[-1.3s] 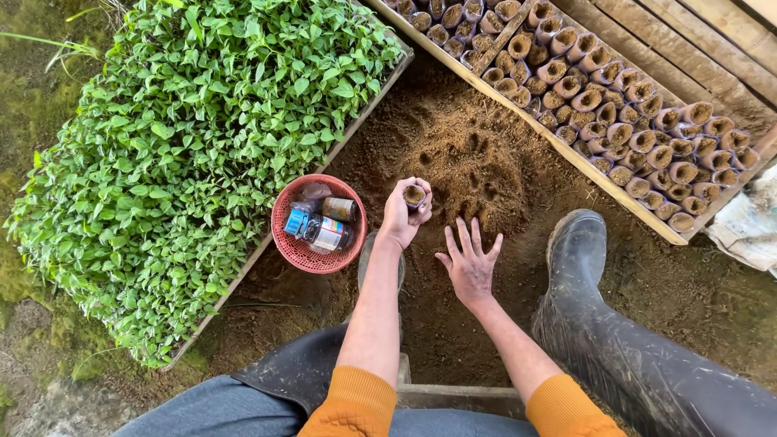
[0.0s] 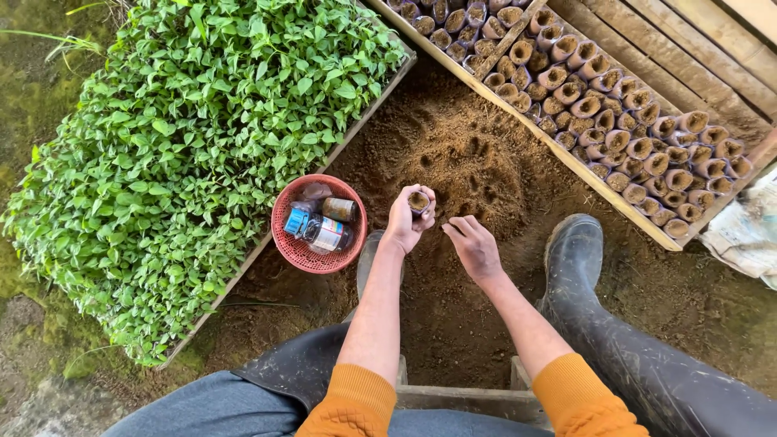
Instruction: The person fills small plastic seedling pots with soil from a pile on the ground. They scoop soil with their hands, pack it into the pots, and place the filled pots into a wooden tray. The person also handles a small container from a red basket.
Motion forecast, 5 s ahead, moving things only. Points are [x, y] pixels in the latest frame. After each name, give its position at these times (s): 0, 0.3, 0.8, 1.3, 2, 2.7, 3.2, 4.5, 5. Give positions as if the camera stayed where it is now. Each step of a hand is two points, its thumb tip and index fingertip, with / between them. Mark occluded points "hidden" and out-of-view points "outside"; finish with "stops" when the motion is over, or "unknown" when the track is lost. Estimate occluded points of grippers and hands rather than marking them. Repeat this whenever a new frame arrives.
small plastic seedling pot with soil: [418, 203] [423, 206] [435, 205] [428, 201] [425, 202] [441, 207] [442, 208] [452, 209] [450, 206]
left hand: [419, 183]/[434, 195] [424, 189]/[439, 201] [436, 187]/[450, 198] [424, 185]/[439, 194] [424, 186]/[438, 197] [444, 189]/[446, 204] [444, 190]/[454, 203] [453, 192]/[459, 206] [448, 190]/[460, 205]
right hand: [450, 231]/[446, 228] [457, 212]/[453, 207] [469, 201]/[467, 186] [455, 204]/[450, 196] [466, 246]/[451, 237] [462, 221]/[443, 197] [463, 219]/[440, 200] [451, 208]/[456, 199] [477, 197]/[460, 182]

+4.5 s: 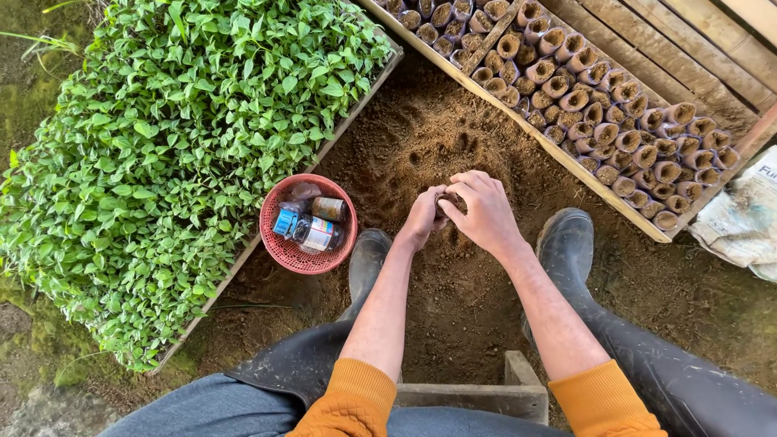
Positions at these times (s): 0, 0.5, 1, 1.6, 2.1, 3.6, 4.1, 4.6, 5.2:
small plastic seedling pot with soil: [444, 204] [442, 201] [436, 202] [438, 199] [438, 197] [414, 194] [415, 197] [431, 198] [435, 201]
left hand: [444, 187]/[451, 200] [439, 185]/[452, 199] [438, 183]/[447, 196] [439, 183]/[453, 191] [436, 179]/[449, 190] [411, 177]/[425, 183] [413, 182]/[427, 189] [434, 176]/[440, 191] [436, 185]/[449, 193]
right hand: [443, 203]/[448, 193] [469, 191]/[452, 176] [456, 212]/[428, 196] [452, 213]/[432, 194] [452, 211]/[434, 196] [457, 209]/[451, 198] [438, 197]/[435, 195] [439, 211]/[432, 184] [429, 220]/[433, 189]

